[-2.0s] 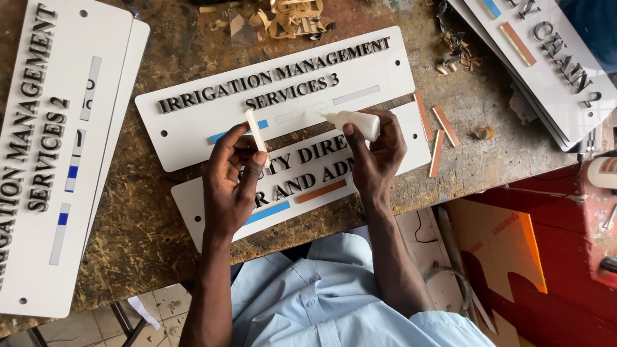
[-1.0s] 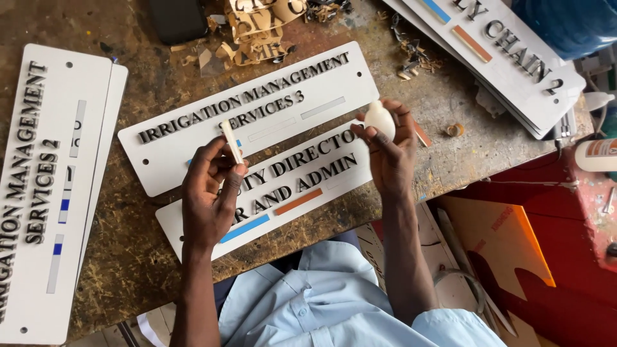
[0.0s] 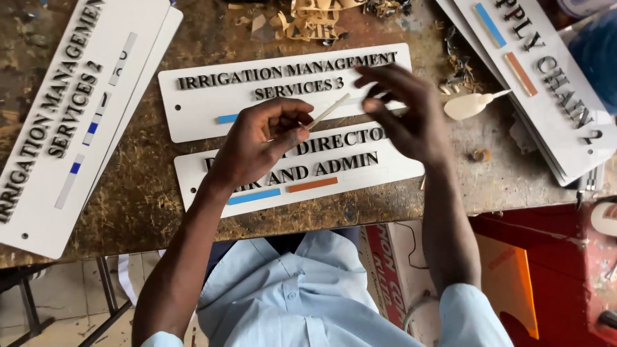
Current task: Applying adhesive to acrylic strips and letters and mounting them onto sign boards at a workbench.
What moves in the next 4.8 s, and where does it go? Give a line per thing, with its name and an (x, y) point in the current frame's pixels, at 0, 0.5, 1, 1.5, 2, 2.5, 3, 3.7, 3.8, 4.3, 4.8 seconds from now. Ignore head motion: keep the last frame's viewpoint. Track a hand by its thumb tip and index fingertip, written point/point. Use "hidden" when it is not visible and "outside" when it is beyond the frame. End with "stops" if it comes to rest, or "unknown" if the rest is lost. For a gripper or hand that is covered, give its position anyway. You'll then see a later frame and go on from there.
orange-brown acrylic strip: (326, 113) (311, 92) (312, 91) (309, 103) stops
left hand: (304, 134)/(312, 111) (293, 98)/(308, 86) (284, 99)/(289, 87) (272, 109)/(273, 98) (276, 113)/(276, 101) (281, 113)/(276, 104) stops
right hand: (359, 102)/(354, 71) (332, 93)/(329, 90) (339, 94)/(335, 97) (333, 106)/(330, 102) (329, 109)/(325, 107) (330, 109)/(325, 108) (329, 110)/(325, 106) (327, 107)/(323, 105) (328, 107)/(324, 105) (334, 98)/(328, 93) (331, 101)/(327, 99)

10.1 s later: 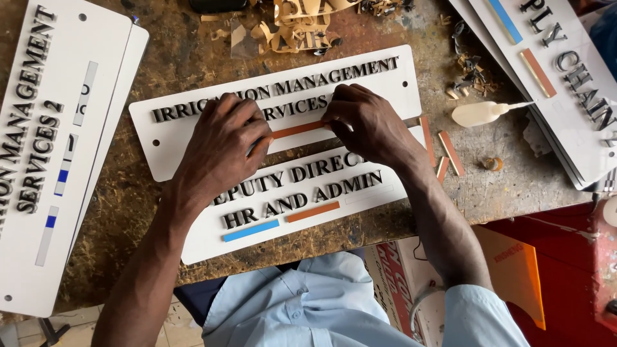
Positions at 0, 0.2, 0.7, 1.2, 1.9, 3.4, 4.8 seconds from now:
left hand: (269, 137)/(261, 136) (270, 142)/(266, 132) (271, 140)/(272, 137) (272, 140)/(270, 141) (272, 140)/(272, 140) stops

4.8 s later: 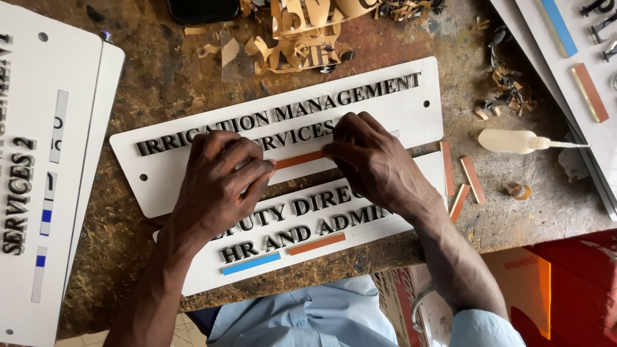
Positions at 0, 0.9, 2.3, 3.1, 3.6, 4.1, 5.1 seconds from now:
orange-brown acrylic strip: (459, 203) (459, 203) (459, 203) (459, 203) (459, 203) (467, 200) (464, 175)
left hand: (272, 173)/(268, 166) (276, 166)/(284, 164) (270, 168)/(289, 163) (182, 209)/(195, 196) (275, 240)/(287, 227) (366, 261)/(381, 248) (355, 263)/(367, 245)
right hand: (329, 155)/(327, 152) (332, 160)/(319, 160) (338, 170)/(315, 170) (411, 197)/(412, 195) (418, 229)/(423, 224) (468, 232)/(471, 226) (450, 201)/(457, 194)

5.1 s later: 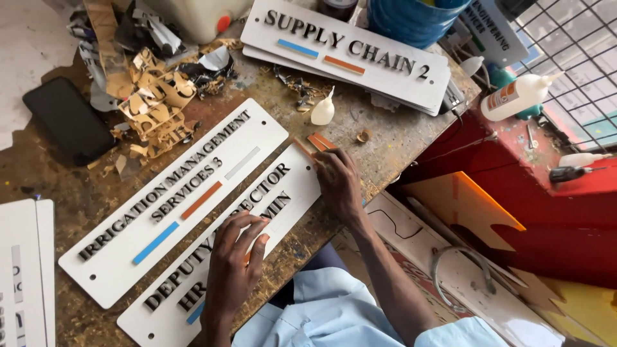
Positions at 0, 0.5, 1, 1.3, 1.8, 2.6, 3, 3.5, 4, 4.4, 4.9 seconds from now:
orange-brown acrylic strip: (303, 148) (321, 145) (322, 152) (324, 151) (322, 150) (325, 154) stops
orange-brown acrylic strip: (318, 146) (326, 143) (327, 144) (331, 147) (325, 146) (329, 150) stops
left hand: (264, 238)/(267, 221) (283, 226)/(287, 212) (277, 225)/(279, 209) (279, 223)/(283, 209) (280, 223)/(283, 210) (225, 261)/(233, 249) (179, 293)/(184, 278) (145, 305)/(149, 290) (164, 246)/(138, 208) (173, 242)/(133, 195) (174, 242)/(138, 199)
right hand: (314, 165)/(314, 157) (335, 157)/(334, 154) (340, 153)/(338, 146) (324, 162)/(342, 130) (334, 158)/(341, 135) (295, 217)/(278, 217) (272, 233)/(260, 232) (258, 232)/(251, 231) (221, 176)/(218, 176) (222, 176)/(224, 178) (226, 178)/(224, 177)

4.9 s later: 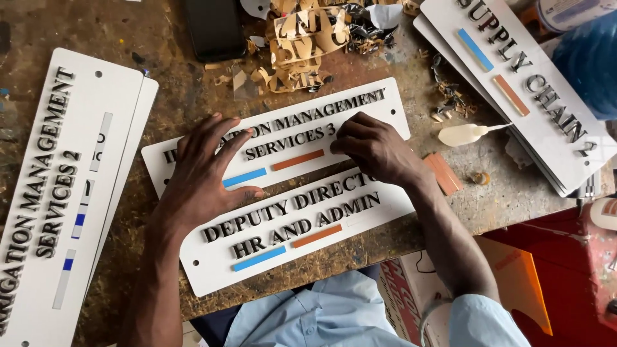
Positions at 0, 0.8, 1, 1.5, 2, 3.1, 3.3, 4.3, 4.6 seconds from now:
grey strip of backing film: hidden hidden hidden (407, 122) (399, 108) (339, 151) (344, 148) hidden hidden
left hand: (263, 193)/(250, 132) (266, 195)/(252, 135) (266, 198)/(252, 134) (266, 197)/(251, 134) (263, 197)/(249, 139) (254, 173)/(249, 143) (257, 174)/(255, 147) (251, 163)/(249, 140) (243, 156)/(240, 136)
right hand: (337, 152)/(335, 151) (334, 154)/(334, 152) (349, 140)/(345, 145) (425, 94)/(423, 95) (414, 91)/(411, 91) (349, 161)/(337, 147) (346, 158)/(340, 144) (389, 67)/(387, 43) (383, 80)/(368, 68)

